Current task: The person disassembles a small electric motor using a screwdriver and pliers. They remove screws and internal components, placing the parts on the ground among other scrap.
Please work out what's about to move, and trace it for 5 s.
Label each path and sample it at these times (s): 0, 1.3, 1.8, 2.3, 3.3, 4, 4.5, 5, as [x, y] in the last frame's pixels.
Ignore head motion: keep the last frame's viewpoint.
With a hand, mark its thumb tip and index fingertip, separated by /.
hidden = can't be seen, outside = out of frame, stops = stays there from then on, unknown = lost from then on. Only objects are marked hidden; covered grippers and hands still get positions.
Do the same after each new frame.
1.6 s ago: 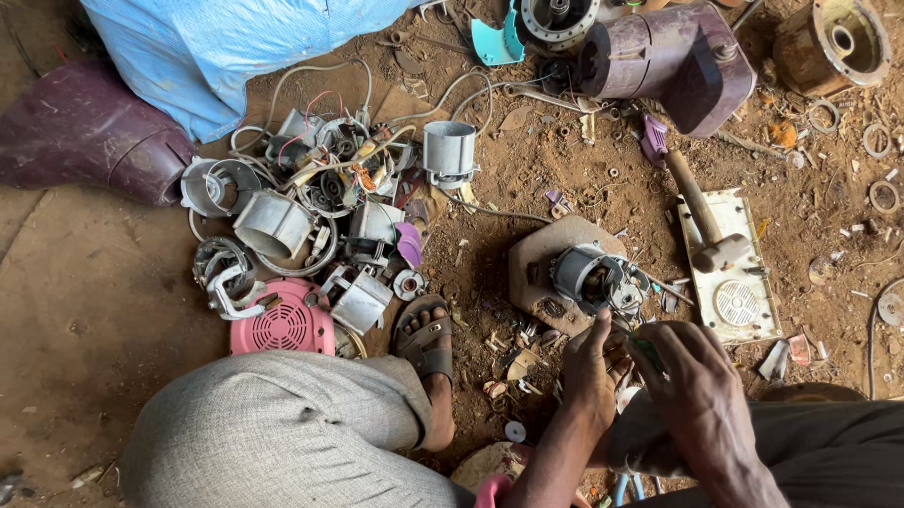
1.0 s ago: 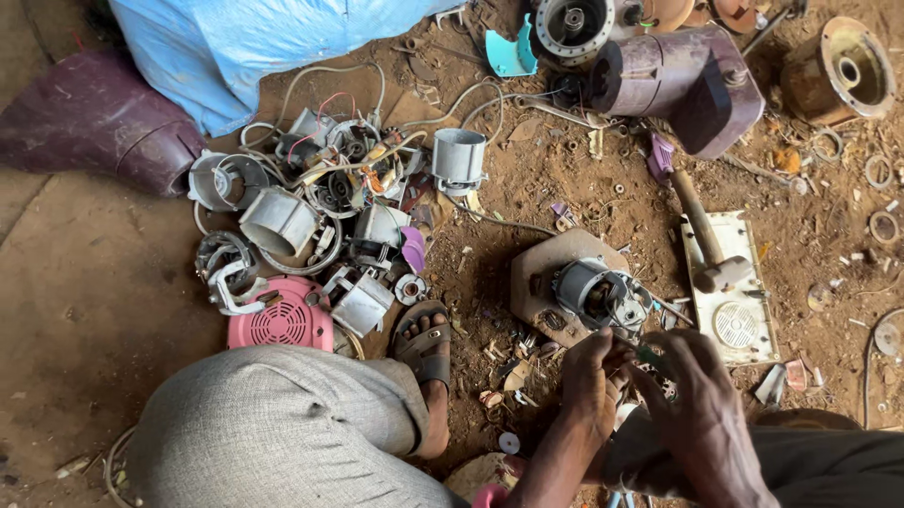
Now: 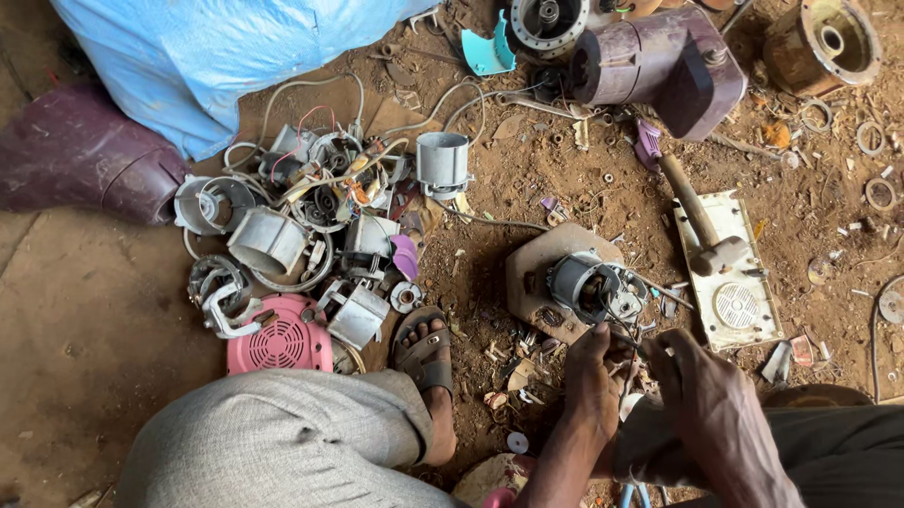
left hand: [602, 325]/[614, 342] [595, 327]/[612, 342] [595, 324]/[610, 343] [594, 325]/[618, 343] [580, 312]/[580, 319] stops
right hand: [651, 360]/[659, 345] [643, 372]/[654, 354] [638, 368]/[651, 351] [651, 366]/[661, 350] [645, 372]/[646, 350] [644, 369]/[647, 350] [650, 367]/[652, 353] [641, 380]/[641, 352]

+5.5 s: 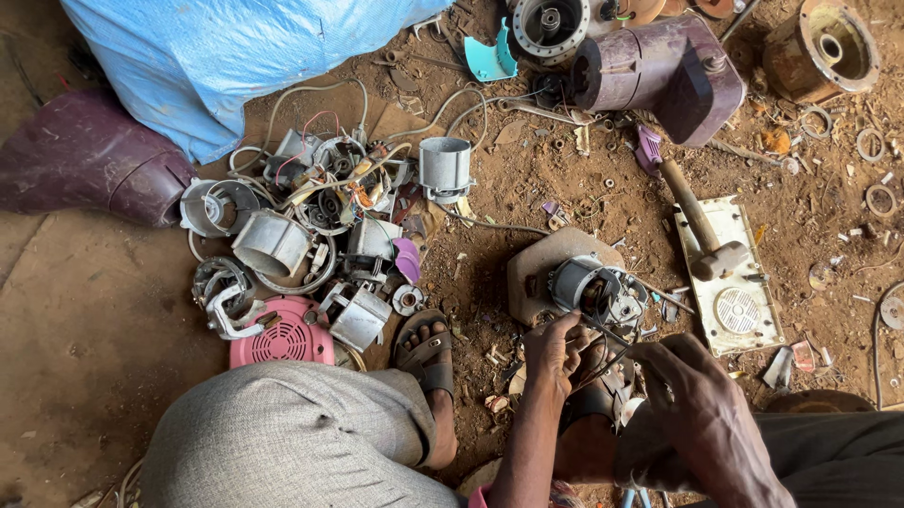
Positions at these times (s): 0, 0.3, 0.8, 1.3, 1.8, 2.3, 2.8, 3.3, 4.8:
green-handled screwdriver: [631, 349] [632, 348] [633, 347] [632, 349] [640, 346] [732, 291] [721, 289] [756, 289] [648, 319]
left hand: [577, 315]/[578, 317] [577, 314]/[577, 318] [576, 313]/[576, 318] [578, 314]/[577, 319] [577, 310]/[574, 313] [586, 308]/[556, 306] [634, 362]/[559, 291] [618, 328]/[593, 262] [568, 314]/[560, 313]
right hand: [635, 373]/[635, 351] [644, 365]/[646, 352] [644, 366]/[646, 347] [639, 374]/[637, 353] [658, 381]/[651, 354] [735, 313]/[739, 290] [728, 305]/[721, 288] [764, 306]/[756, 288] [656, 332]/[647, 314]

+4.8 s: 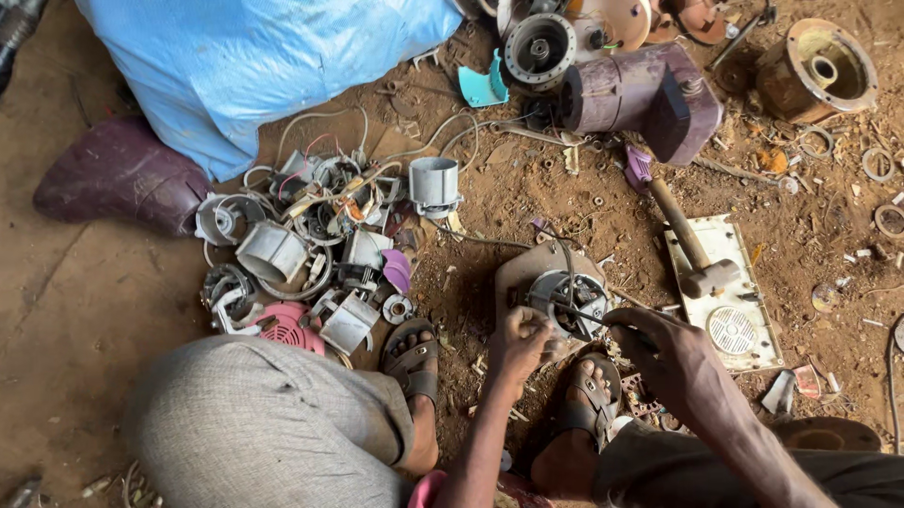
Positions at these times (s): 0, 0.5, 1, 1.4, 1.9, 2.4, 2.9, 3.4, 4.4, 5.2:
green-handled screwdriver: [610, 325] [595, 319] [589, 315] [580, 322] [571, 331] [577, 331] [598, 298] [583, 299] [583, 305] [595, 313]
left hand: [552, 323]/[546, 322] [552, 317]/[548, 319] [553, 310]/[546, 313] [551, 309]/[547, 309] [552, 312]/[545, 309] [555, 309]/[539, 304] [563, 310]/[537, 302] [561, 310]/[545, 304] [575, 294]/[590, 316] [583, 304]/[598, 312]
right hand: [615, 337]/[611, 321] [604, 332]/[600, 313] [600, 328]/[597, 312] [592, 341]/[584, 320] [579, 367]/[576, 332] [608, 368]/[576, 335] [595, 296]/[602, 299] [586, 303]/[605, 309] [622, 336]/[583, 284] [606, 329]/[620, 308]

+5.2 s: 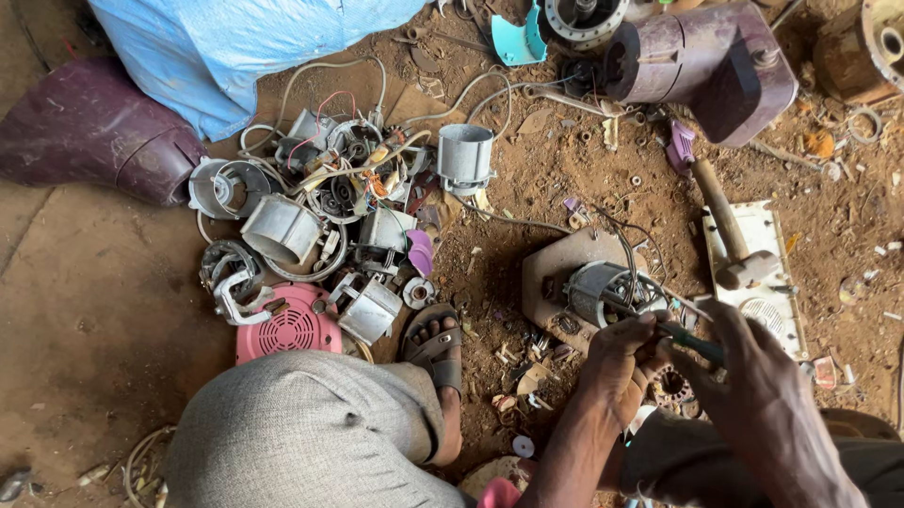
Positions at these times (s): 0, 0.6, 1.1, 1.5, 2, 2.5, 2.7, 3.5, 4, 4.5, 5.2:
green-handled screwdriver: [667, 330] [671, 321] [674, 325] [673, 328] [668, 328] [668, 335] [674, 346] stops
left hand: [653, 319]/[661, 324] [651, 315]/[661, 324] [655, 321]/[667, 330] [661, 323]/[675, 333] [652, 321]/[662, 335] [646, 323]/[664, 336] [646, 323]/[659, 342] [647, 332]/[658, 347] [631, 319]/[638, 338] [602, 314]/[596, 301] [601, 316]/[597, 304]
right hand: [683, 350]/[696, 326] [699, 339]/[711, 325] [705, 338]/[720, 331] [696, 339]/[713, 320] [693, 346]/[705, 340] [688, 355]/[699, 352] [669, 356]/[678, 330] [678, 362]/[690, 350] [675, 360]/[685, 335] [675, 354]/[680, 329] [679, 363]/[685, 342]

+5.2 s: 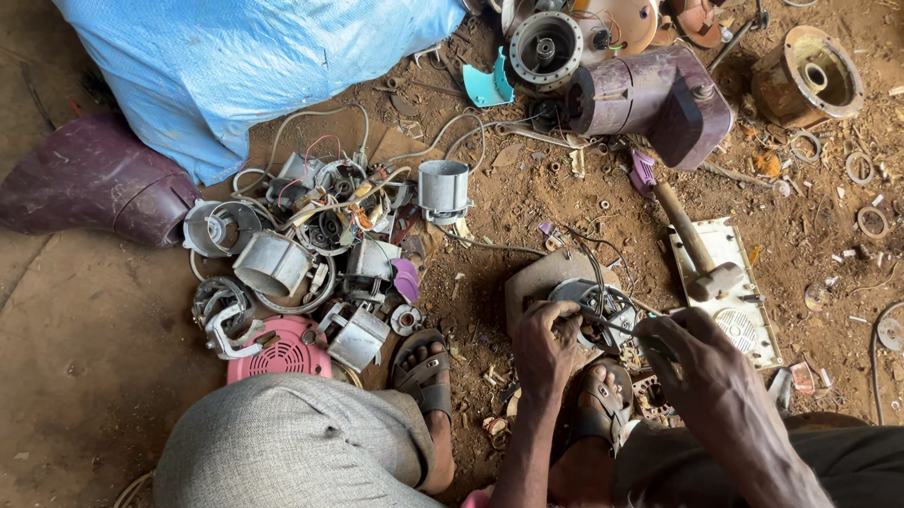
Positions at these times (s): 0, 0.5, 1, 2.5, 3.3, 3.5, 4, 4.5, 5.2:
green-handled screwdriver: [638, 334] [638, 333] [641, 333] [643, 324] [695, 309] [712, 299] [641, 311] [645, 307] [669, 310]
left hand: [576, 319]/[571, 308] [575, 318]/[571, 309] [577, 315]/[570, 308] [581, 321]/[573, 310] [559, 301]/[551, 291] [560, 317]/[546, 309] [578, 331]/[565, 320] [573, 306]/[554, 292] [575, 315]/[571, 292]
right hand: [641, 348]/[645, 329] [628, 340]/[635, 319] [638, 346]/[643, 321] [647, 340]/[641, 309] [694, 325]/[695, 302] [711, 314]/[711, 297] [645, 330]/[645, 334] [661, 325]/[642, 337] [676, 331]/[669, 325]

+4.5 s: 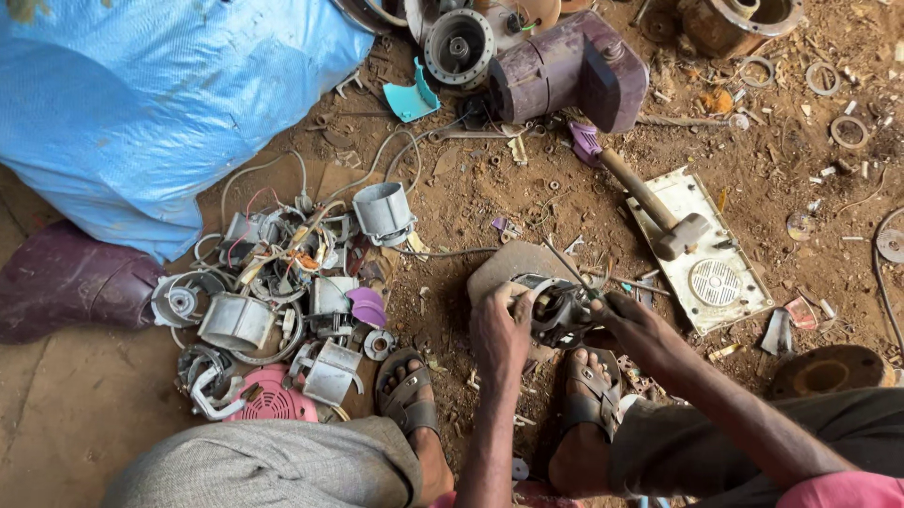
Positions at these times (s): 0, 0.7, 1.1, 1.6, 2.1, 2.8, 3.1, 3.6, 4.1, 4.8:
small grey electric motor with wires: [555, 308] [555, 295] [552, 293] [550, 295] [547, 295] [529, 293] [523, 294] [523, 294] [523, 296] [547, 302]
green-handled screwdriver: [586, 286] [605, 286] [594, 301] [584, 299] [581, 299] [564, 285] [554, 284] [554, 295] [554, 290] [581, 289]
left hand: [525, 298]/[506, 288] [527, 307]/[520, 285] [522, 304]/[519, 291] [522, 303]/[516, 293] [522, 303]/[517, 292] [531, 310]/[518, 309] [533, 309]/[518, 311] [533, 311]/[519, 315] [539, 313]/[516, 313] [538, 297]/[546, 290]
right hand: [599, 303]/[593, 316] [611, 308]/[612, 301] [601, 312]/[596, 294] [592, 316]/[583, 288] [591, 312]/[581, 290] [561, 287]/[582, 299] [556, 281]/[581, 293] [569, 294]/[577, 298] [589, 282]/[576, 276] [580, 277]/[601, 280]

